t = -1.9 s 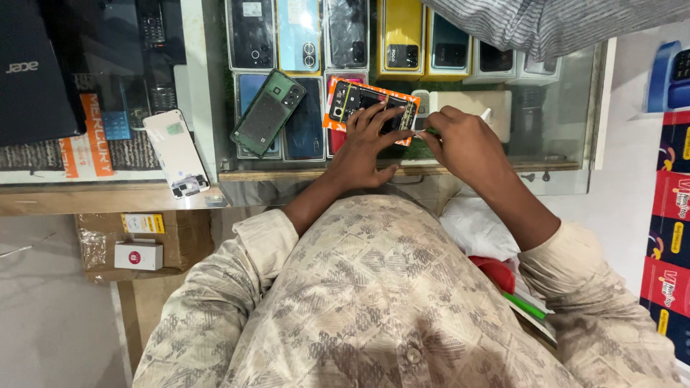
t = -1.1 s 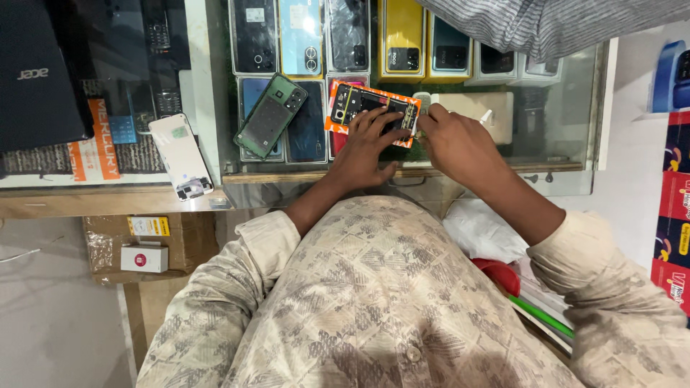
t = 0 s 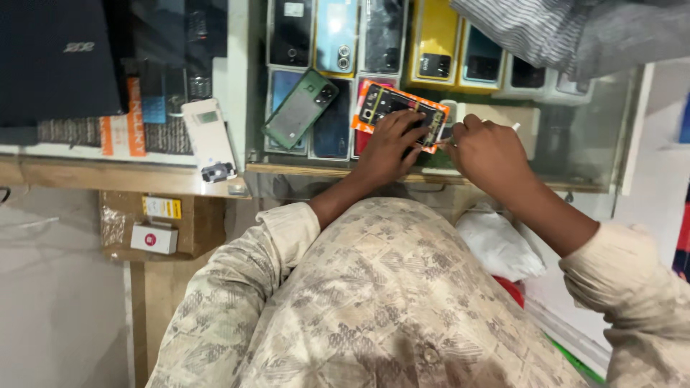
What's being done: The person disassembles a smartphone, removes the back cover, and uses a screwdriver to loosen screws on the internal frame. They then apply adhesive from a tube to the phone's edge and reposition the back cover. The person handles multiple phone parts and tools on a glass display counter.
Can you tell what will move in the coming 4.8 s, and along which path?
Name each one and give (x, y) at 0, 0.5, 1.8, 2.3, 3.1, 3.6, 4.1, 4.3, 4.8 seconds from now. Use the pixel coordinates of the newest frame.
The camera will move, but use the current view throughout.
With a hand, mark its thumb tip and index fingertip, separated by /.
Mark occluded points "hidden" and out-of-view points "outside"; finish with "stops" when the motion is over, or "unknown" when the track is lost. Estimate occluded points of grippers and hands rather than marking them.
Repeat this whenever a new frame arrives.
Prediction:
green-handled screwdriver: (447, 143) (449, 142) (443, 137) (441, 138) (443, 138) (435, 157) (432, 160) (431, 159) (434, 165)
left hand: (421, 150)/(427, 129) (298, 118)/(293, 113) (371, 146)/(368, 135) (384, 152)/(383, 144) (394, 145)/(394, 139) (385, 144)/(387, 139) (386, 148)/(388, 142) (386, 150)/(388, 144) (391, 152)/(392, 147)
right hand: (448, 150)/(459, 140) (450, 151)/(459, 138) (444, 144)/(457, 139) (440, 141)/(453, 138) (438, 145)/(446, 138) (429, 161)/(437, 150) (428, 163)/(434, 153) (429, 164)/(432, 151) (431, 166)/(437, 155)

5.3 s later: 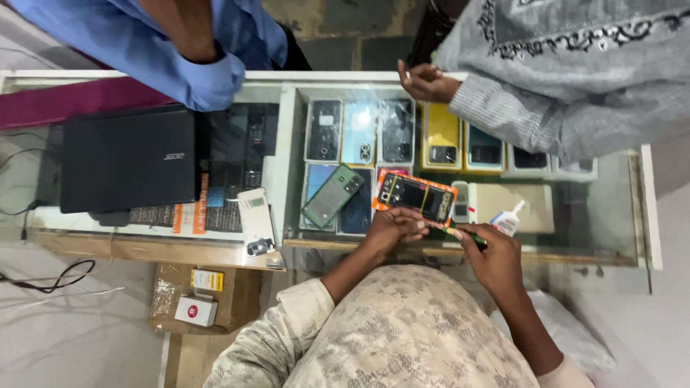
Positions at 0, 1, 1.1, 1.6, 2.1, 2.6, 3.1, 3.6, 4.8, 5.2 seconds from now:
green-handled screwdriver: (457, 233) (438, 214) (438, 213) (446, 220) (459, 222) (462, 222) (460, 222) (471, 221) (493, 244) (495, 244)
left hand: (418, 221)/(419, 218) (398, 211)/(397, 203) (399, 212)/(398, 204) (405, 215)/(403, 209) (414, 212)/(413, 206) (415, 208)/(417, 203) (415, 209)/(416, 203) (422, 205)/(424, 200) (432, 223)/(436, 207) (432, 223)/(436, 206)
right hand: (459, 235)/(459, 225) (440, 216)/(436, 205) (440, 216)/(437, 206) (448, 221)/(446, 213) (457, 223)/(457, 214) (461, 223)/(458, 214) (459, 226)/(458, 214) (473, 223)/(472, 211) (497, 247)/(507, 238) (502, 245)/(506, 237)

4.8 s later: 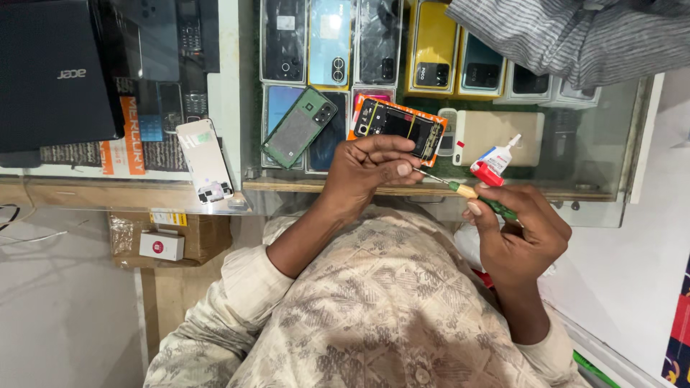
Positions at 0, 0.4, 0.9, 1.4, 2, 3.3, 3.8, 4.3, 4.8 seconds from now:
green-handled screwdriver: (468, 192) (469, 192) (469, 194) (467, 192) (472, 189) (453, 154) (450, 152) (447, 151) hidden
left hand: (404, 164)/(410, 145) (404, 165)/(409, 145) (404, 167)/(408, 148) (404, 162)/(407, 149) (411, 163)/(421, 137) (418, 190)/(439, 151) (420, 192)/(440, 152) (421, 190)/(440, 152) (420, 171)/(432, 137)
right hand: (471, 195)/(483, 186) (477, 193)/(482, 185) (470, 197)/(483, 184) (463, 195)/(479, 185) (471, 191)/(480, 179) (448, 159)/(456, 153) (445, 157)/(454, 152) (444, 158)/(455, 152) (443, 156)/(459, 148)

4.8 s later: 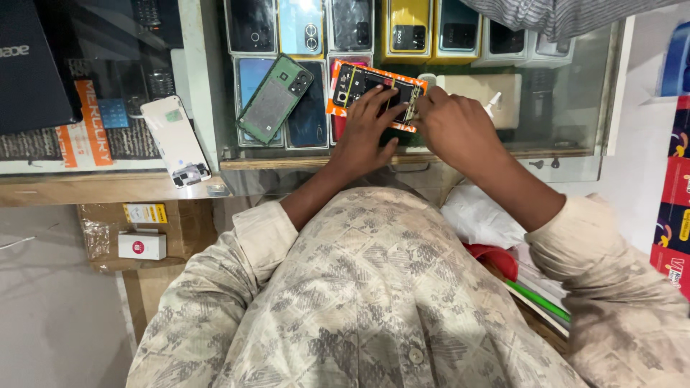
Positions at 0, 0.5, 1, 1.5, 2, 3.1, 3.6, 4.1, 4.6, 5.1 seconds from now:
green-handled screwdriver: hidden hidden hidden hidden hidden (424, 123) (432, 115) (441, 106) (450, 76) (451, 75)
left hand: (395, 141)/(404, 104) (402, 129)/(404, 86) (408, 130)/(405, 87) (407, 131)/(408, 86) (407, 130)/(408, 86) (407, 128)/(406, 85) (406, 130)/(406, 85) (404, 128)/(406, 83) (277, 136)/(245, 102) (264, 122)/(252, 111)
right hand: (416, 122)/(431, 113) (420, 124)/(431, 113) (420, 128)/(431, 118) (425, 128)/(433, 122) (424, 128)/(434, 121) (422, 125)/(437, 119) (420, 129)/(435, 120) (436, 110)/(438, 104) (458, 84)/(463, 65) (458, 86)/(462, 66)

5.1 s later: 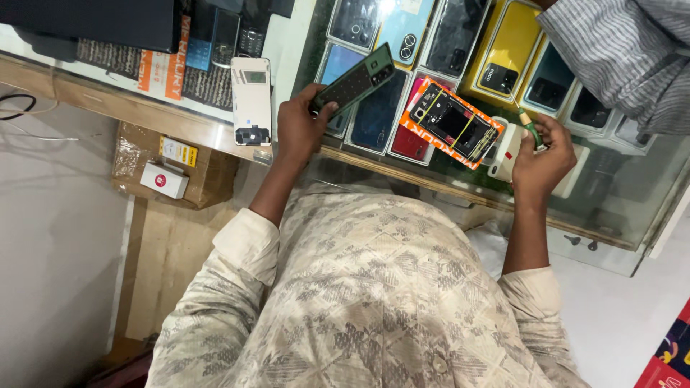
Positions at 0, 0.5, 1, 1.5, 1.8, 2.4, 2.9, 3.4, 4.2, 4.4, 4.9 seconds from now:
green-handled screwdriver: (527, 122) (532, 121) (531, 124) (533, 119) (541, 122) stops
green phone back cover: (354, 84) (352, 76) (316, 38) (276, 59) (256, 83) (257, 114) (326, 47) (337, 46) stops
left hand: (335, 105)/(328, 91) (323, 91)/(330, 73) (295, 68)/(294, 54) (284, 102)/(271, 86) (268, 118)/(248, 102) (267, 148)/(244, 127) (313, 81)/(302, 49) (368, 130)/(372, 132) (402, 171)/(406, 178) (389, 156)/(391, 167) (394, 140)/(399, 145)
right hand: (527, 134)/(539, 117) (532, 134)/(541, 117) (530, 137)/(538, 120) (491, 129)/(497, 127) (382, 140)/(384, 135) (322, 118)/(321, 113) (402, 151)/(407, 152) (422, 168)/(427, 168) (430, 172)/(431, 172) (510, 139)/(518, 140) (524, 134)/(537, 123)

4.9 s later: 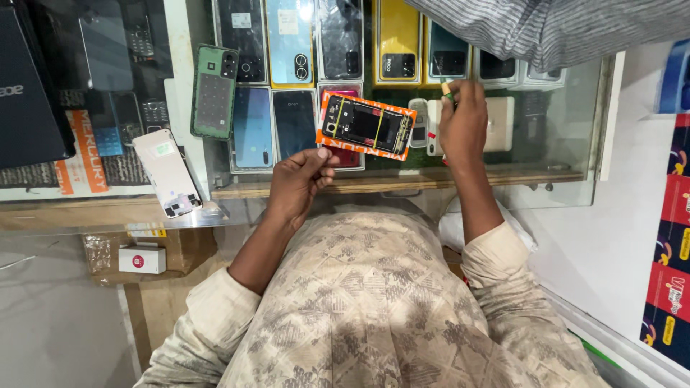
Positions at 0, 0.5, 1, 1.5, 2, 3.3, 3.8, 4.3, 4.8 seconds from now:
green-handled screwdriver: (447, 92) (405, 159) (400, 168) (423, 157) (435, 141) (424, 129) (429, 128) (420, 132) (422, 127)
left hand: (321, 152)/(330, 155) (350, 144)/(359, 146) (351, 149)/(357, 153) (374, 151)/(380, 157) (377, 153)/(373, 141) (399, 167)/(410, 127) (396, 156)/(399, 122) (400, 157)/(408, 125) (399, 155)/(409, 124)
right hand: (446, 100)/(453, 87) (409, 165)/(405, 152) (405, 168)/(399, 161) (424, 157)/(438, 142) (433, 138)/(450, 119) (414, 134)/(419, 109) (420, 131)/(433, 121) stops

